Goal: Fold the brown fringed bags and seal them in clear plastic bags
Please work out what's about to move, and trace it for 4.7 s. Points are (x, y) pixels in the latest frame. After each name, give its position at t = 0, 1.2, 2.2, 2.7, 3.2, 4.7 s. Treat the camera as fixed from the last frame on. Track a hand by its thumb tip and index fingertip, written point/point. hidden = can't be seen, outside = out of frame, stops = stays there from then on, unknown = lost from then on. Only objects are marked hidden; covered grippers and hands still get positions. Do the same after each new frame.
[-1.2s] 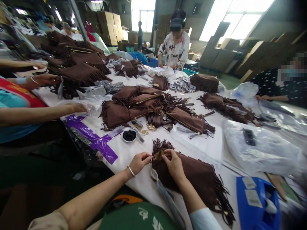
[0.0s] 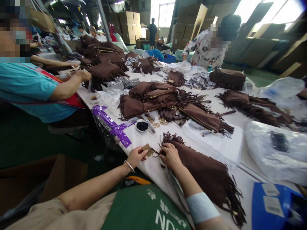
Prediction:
left hand: (148, 150)/(147, 152) (169, 159)/(169, 162) (169, 143)/(170, 147) (172, 143)/(174, 144) (179, 160)/(183, 149) (218, 213)/(232, 219)
right hand: (160, 155)/(160, 153) (180, 187)/(177, 173) (182, 181)/(176, 169) (181, 184)/(175, 171) (178, 185)/(171, 175) (267, 215)/(244, 192)

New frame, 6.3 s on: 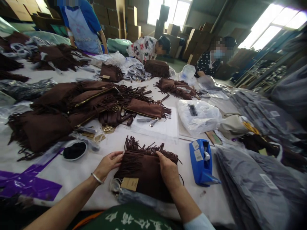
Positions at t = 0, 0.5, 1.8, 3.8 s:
brown fringed bag with tag: (144, 172) (149, 172) (149, 172) (128, 180)
left hand: (124, 155)/(123, 153) (121, 157)/(123, 154) (129, 142)/(134, 152) (76, 153)/(77, 154)
right hand: (163, 161)/(156, 152) (193, 173)/(185, 173) (172, 148)/(162, 156) (141, 171)/(140, 159)

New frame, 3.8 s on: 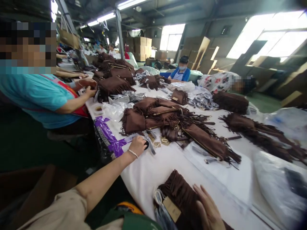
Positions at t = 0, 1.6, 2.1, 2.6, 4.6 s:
brown fringed bag with tag: (182, 201) hidden outside outside outside
clear plastic bag: (218, 172) (218, 172) (234, 189) (217, 185) outside

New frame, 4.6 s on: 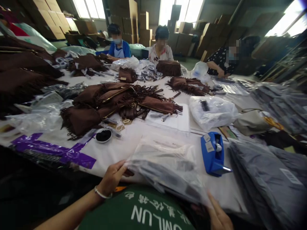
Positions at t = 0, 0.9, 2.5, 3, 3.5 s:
brown fringed bag with tag: (163, 176) (167, 143) (172, 131) (172, 131) hidden
clear plastic bag: (164, 167) (163, 155) (173, 127) (173, 127) hidden
right hand: (211, 196)/(208, 184) (201, 183)/(196, 173) (216, 119)/(218, 118) (226, 111)/(225, 114) unknown

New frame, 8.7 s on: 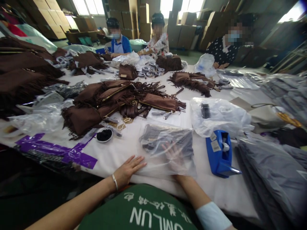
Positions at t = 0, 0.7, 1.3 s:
left hand: (128, 173)/(145, 164) (133, 169)/(139, 165) (126, 165)/(132, 158)
right hand: (164, 156)/(163, 149) (187, 184)/(179, 172) (182, 190)/(187, 170)

